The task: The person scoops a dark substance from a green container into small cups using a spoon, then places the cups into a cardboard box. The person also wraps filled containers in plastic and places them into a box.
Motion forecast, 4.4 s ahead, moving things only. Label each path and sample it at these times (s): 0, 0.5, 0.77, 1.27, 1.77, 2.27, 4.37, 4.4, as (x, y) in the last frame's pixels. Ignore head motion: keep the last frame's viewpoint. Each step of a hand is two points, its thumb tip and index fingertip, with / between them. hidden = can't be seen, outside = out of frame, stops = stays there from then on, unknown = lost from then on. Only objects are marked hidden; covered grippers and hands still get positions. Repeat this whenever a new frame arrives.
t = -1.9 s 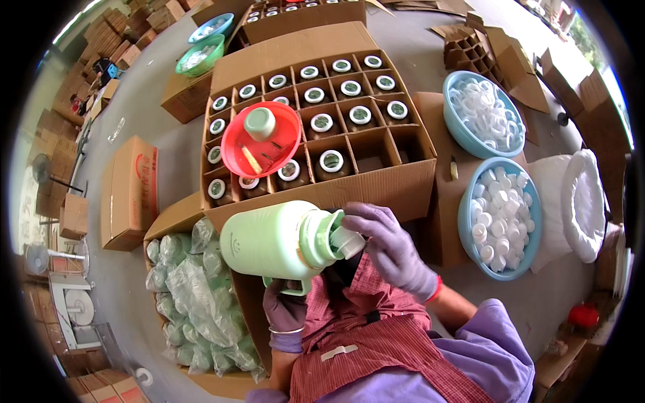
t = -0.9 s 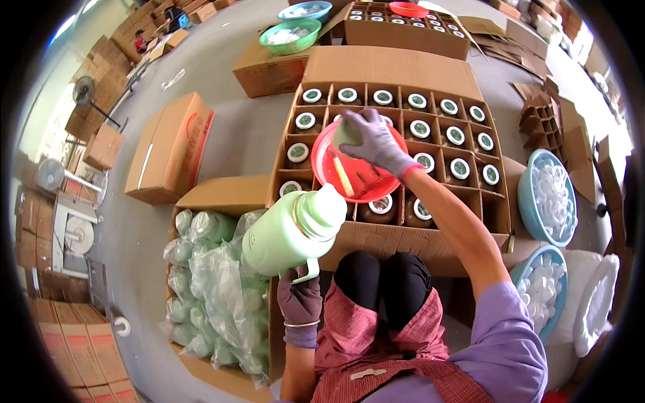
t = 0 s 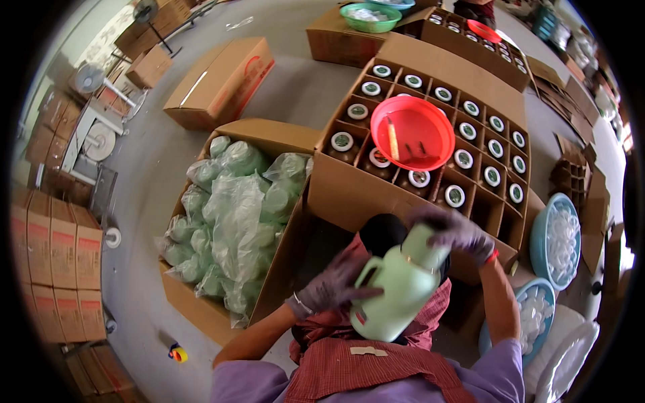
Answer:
mint green thermos body with handle: (394, 294) (386, 304) (386, 304) (386, 304) (386, 304) (376, 312) hidden hidden
mint green cup lid: (426, 246) (408, 261) (408, 261) (408, 261) (408, 261) (400, 273) hidden hidden
clear plastic bag: (243, 160) (248, 156) (229, 159) (269, 127) (377, 177) (389, 291) hidden hidden
left hand: (360, 292)/(376, 286) (253, 168)/(251, 167) (244, 152)/(245, 152) (177, 103)/(183, 90) (336, 204)/(337, 189) (334, 315)/(341, 298) (238, 177)/(237, 177) (234, 178)/(234, 178)
right hand: (431, 245)/(410, 225) (430, 238)/(420, 222) (422, 233)/(414, 217) (328, 169)/(335, 124) (435, 212)/(438, 197) (399, 344)/(399, 338) (313, 179)/(306, 168) (313, 179)/(305, 168)

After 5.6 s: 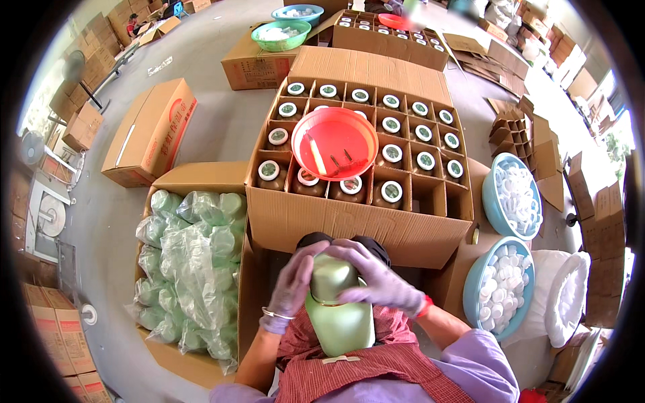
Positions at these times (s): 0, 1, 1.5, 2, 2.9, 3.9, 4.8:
mint green thermos body with handle: (341, 317) (333, 297) (263, 230) (249, 220) (245, 210) (262, 205) (352, 283)
mint green cup lid: (332, 276) (352, 129) stops
small knife with yellow handle: (315, 154) (326, 213) (335, 263) (329, 268) (315, 266) (321, 293) (337, 156)
left hand: (311, 259)/(316, 242) (309, 327)/(308, 259) (303, 269)/(281, 232) (297, 263)/(292, 238) (297, 258)/(288, 239) (294, 256)/(265, 232) (275, 274)/(305, 258)
right hand: (340, 284)/(340, 243) (309, 142)/(314, 137) (341, 271)/(331, 251) (339, 281)/(330, 257) (325, 280)/(328, 274) (308, 275)/(286, 289) (345, 273)/(344, 253)

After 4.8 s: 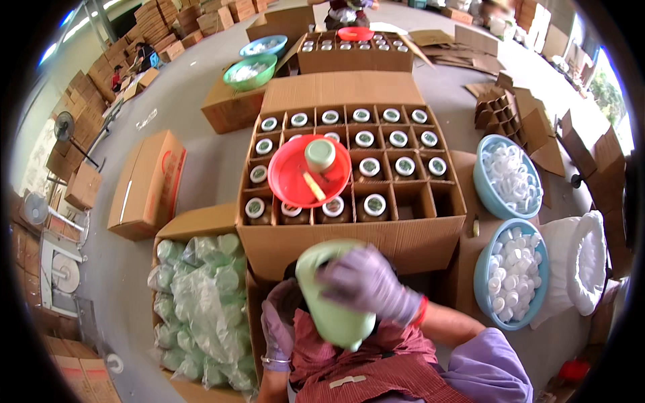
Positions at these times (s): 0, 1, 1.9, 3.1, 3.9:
mint green thermos body with handle: (338, 302) (353, 323) (359, 319) (362, 321) (319, 346)
green thermos base cap with black center: (333, 262) (301, 245) (375, 239) hidden (384, 204)
silvered glass thermos liner: (436, 166) (436, 166) (436, 166) (363, 214) hidden
left hand: (268, 303)/(297, 285) (249, 246)/(287, 232) (349, 278)/(369, 266) (309, 198)/(346, 194) (289, 347)/(289, 329)
right hand: (330, 294)/(324, 275) (331, 270)/(315, 244) (379, 231)/(375, 210) (368, 244)/(380, 192) (363, 359)/(361, 330)

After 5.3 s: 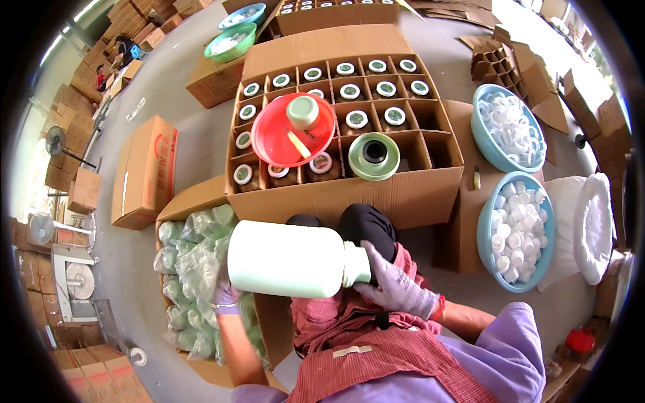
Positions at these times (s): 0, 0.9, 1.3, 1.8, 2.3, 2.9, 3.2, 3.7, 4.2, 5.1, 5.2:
mint green thermos body with handle: (290, 260) (343, 282) (343, 282) (347, 290) (386, 298) (370, 279) (369, 273) (373, 255) (339, 279) (349, 270) (350, 269)
green thermos base cap with black center: (374, 156) (329, 180) (335, 215) (345, 266) (426, 271) (410, 255) (405, 242) (412, 233) (389, 261) (358, 233) (361, 239)
left hand: (253, 262)/(254, 246) (321, 199)/(326, 182) (339, 257)/(336, 212) (339, 291)/(346, 261) (356, 290)/(363, 285) (329, 258)/(337, 247) (328, 245)/(333, 238) (342, 250)/(344, 237) (311, 249)/(322, 241) (314, 259)/(327, 258) (309, 258)/(320, 258)
right hand: (356, 289)/(362, 247) (338, 198)/(341, 156) (350, 225)/(340, 218) (330, 260)/(317, 250) (416, 267)/(426, 256) (399, 264)/(392, 215) (412, 240)/(395, 203) (404, 201)/(380, 197) (394, 289)/(358, 224) (420, 227)/(392, 206) (421, 227)/(395, 208)

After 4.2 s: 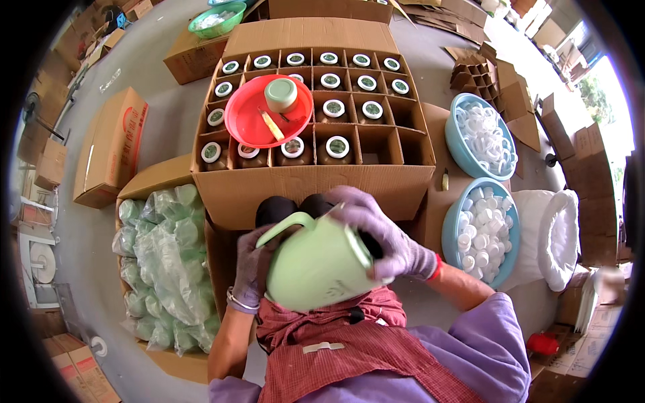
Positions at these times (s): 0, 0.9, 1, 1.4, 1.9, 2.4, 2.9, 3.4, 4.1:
mint green thermos body with handle: (317, 264) (317, 257) (317, 257) (285, 215) (289, 204) (241, 197) (193, 208) (179, 188) (323, 221)
mint green cup lid: (281, 95) (281, 95) (281, 95) (281, 95) (281, 95) (281, 95) (281, 92) (236, 132) (279, 163)
green thermos base cap with black center: (365, 249) (326, 221) (328, 228) hidden hidden hidden hidden hidden (353, 245)
white thermos stopper: hidden hidden hidden hidden (454, 220) (319, 209) (244, 221) (226, 182) hidden
left hand: (280, 234)/(290, 226) (280, 246)/(293, 245) (276, 244)/(285, 244) (296, 265)/(284, 242) (284, 239)/(290, 222) (261, 239)/(253, 216) (197, 237)/(211, 221) (185, 213)/(205, 194) (275, 229)/(259, 186)
right hand: (370, 278)/(334, 209) (397, 217)/(366, 195) (397, 217)/(369, 197) (444, 226)/(452, 216) (449, 232)/(459, 216) (310, 218)/(323, 202) (290, 115)/(293, 102) (256, 157)/(240, 110) (306, 149)/(274, 153)

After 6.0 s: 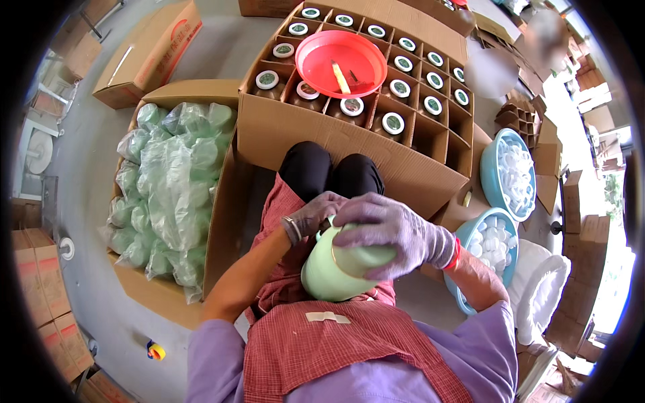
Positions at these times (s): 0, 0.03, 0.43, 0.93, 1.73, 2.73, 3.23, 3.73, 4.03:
mint green thermos body with handle: (335, 269) (336, 269) (345, 259) (316, 250) stops
mint green cup lid: (365, 252) (368, 243) (374, 204) (333, 197) stops
clear plastic bag: (151, 117) (151, 117) (151, 117) (151, 117) (152, 115) (145, 45) (195, 64) (270, 98) (300, 149)
left hand: (350, 204)/(353, 217) (350, 203)/(353, 217) (350, 249)/(349, 218) (182, 125)/(183, 122) (160, 124)/(155, 123) (97, 82)/(112, 72) (131, 76)/(130, 71) (249, 134)/(248, 115) (294, 214)/(294, 186)
right hand: (368, 275)/(343, 242) (372, 269)/(348, 234) (367, 197)/(365, 175) (351, 173)/(343, 156) (260, 121)/(251, 104) (217, 100)/(229, 41) (251, 61)/(256, 53) (351, 123)/(351, 103) (368, 212)/(371, 206)

